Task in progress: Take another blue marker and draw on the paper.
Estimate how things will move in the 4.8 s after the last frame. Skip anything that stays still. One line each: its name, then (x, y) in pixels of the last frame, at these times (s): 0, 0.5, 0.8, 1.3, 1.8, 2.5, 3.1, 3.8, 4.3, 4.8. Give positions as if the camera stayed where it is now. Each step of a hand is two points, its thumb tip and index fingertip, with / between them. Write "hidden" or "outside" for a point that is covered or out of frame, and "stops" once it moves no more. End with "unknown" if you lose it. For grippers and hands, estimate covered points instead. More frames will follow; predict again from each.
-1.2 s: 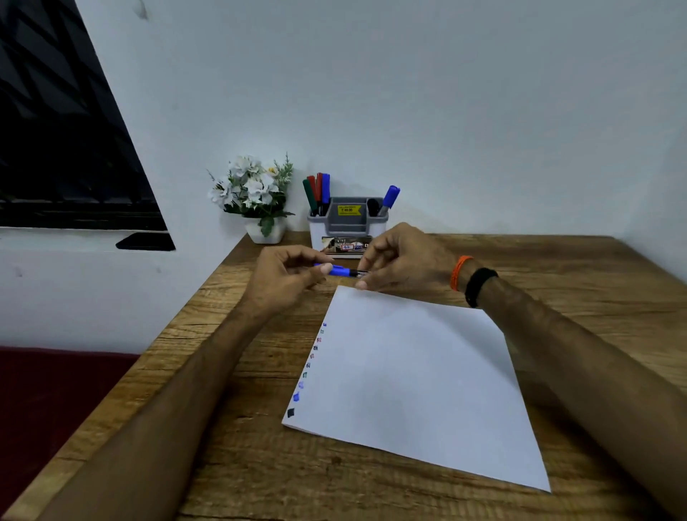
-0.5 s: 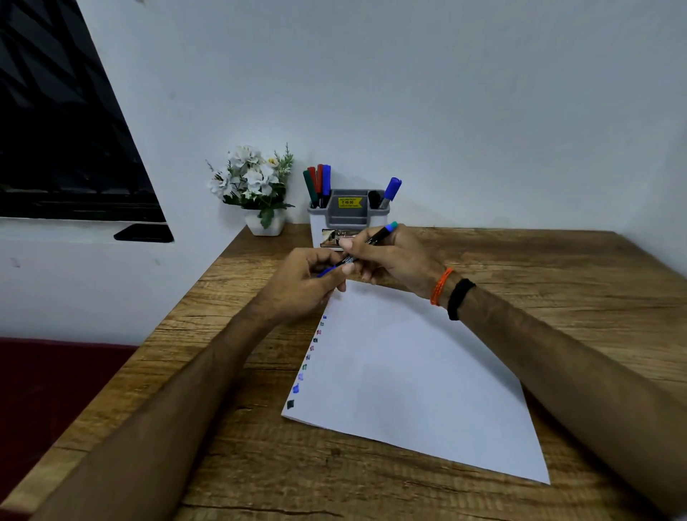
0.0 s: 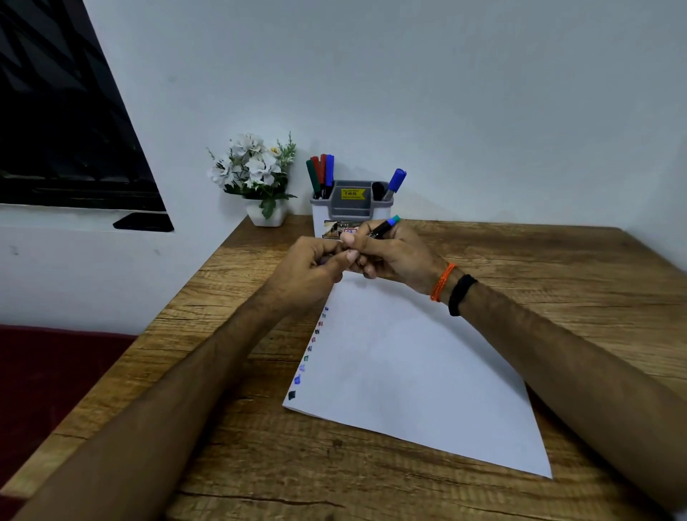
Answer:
blue marker with black barrel: (369, 236) (375, 233) (383, 245) (374, 266) (373, 269) (371, 270) (371, 270) (373, 270) (379, 260) (385, 240)
blue marker cap: (318, 261) (302, 262) (296, 269) (297, 271) (298, 271) (297, 271) (297, 271) (297, 272) (297, 272) (300, 251)
left hand: (357, 248)/(365, 264) (342, 268)/(336, 256) (337, 282)/(325, 269) (330, 295)/(325, 278) (328, 297)/(324, 278) (328, 296)/(324, 278) (329, 296)/(324, 277) (329, 295)/(325, 278) (333, 296)/(325, 277) (311, 253)/(315, 240)
right hand: (343, 236)/(354, 253) (355, 230)/(364, 234) (362, 250)/(338, 255) (343, 285)/(336, 286) (342, 287)/(333, 293) (342, 289)/(335, 293) (344, 290)/(335, 294) (345, 289)/(337, 296) (347, 276)/(340, 280) (351, 241)/(350, 243)

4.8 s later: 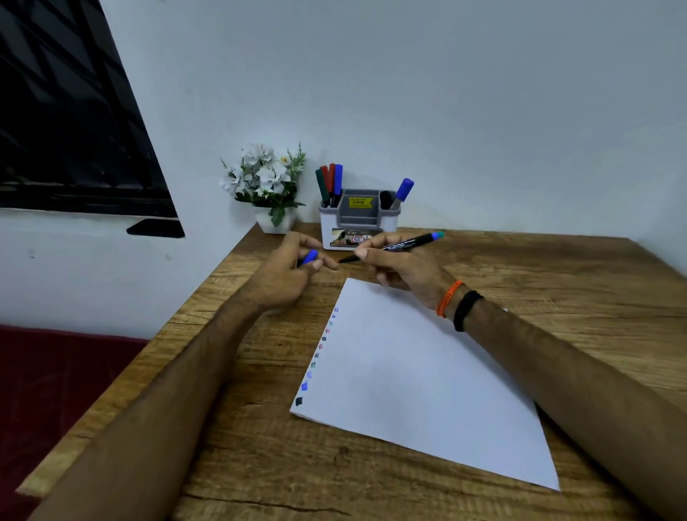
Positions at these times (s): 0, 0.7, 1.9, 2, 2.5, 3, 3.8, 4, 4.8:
blue marker with black barrel: (392, 248) (377, 248) (370, 257) (371, 247) (348, 262) (364, 212) (332, 189) (334, 199) (331, 200)
blue marker cap: (308, 258) (321, 257) (326, 259) (325, 250) (336, 217) (367, 169) (329, 163) (333, 182) (330, 180)
left hand: (319, 260)/(323, 248) (342, 258)/(348, 248) (341, 253)/(344, 256) (342, 244)/(342, 240) (342, 234)/(317, 218) (334, 273)/(324, 259) (332, 272)/(322, 259) (332, 272)/(321, 259) (333, 273)/(322, 265)
right hand: (358, 249)/(358, 251) (362, 248)/(359, 248) (369, 250)/(370, 259) (371, 241)/(370, 248) (342, 267)/(339, 183) (356, 221)/(368, 142) (330, 188)/(329, 147) (335, 198)/(333, 167) (350, 218)/(346, 178)

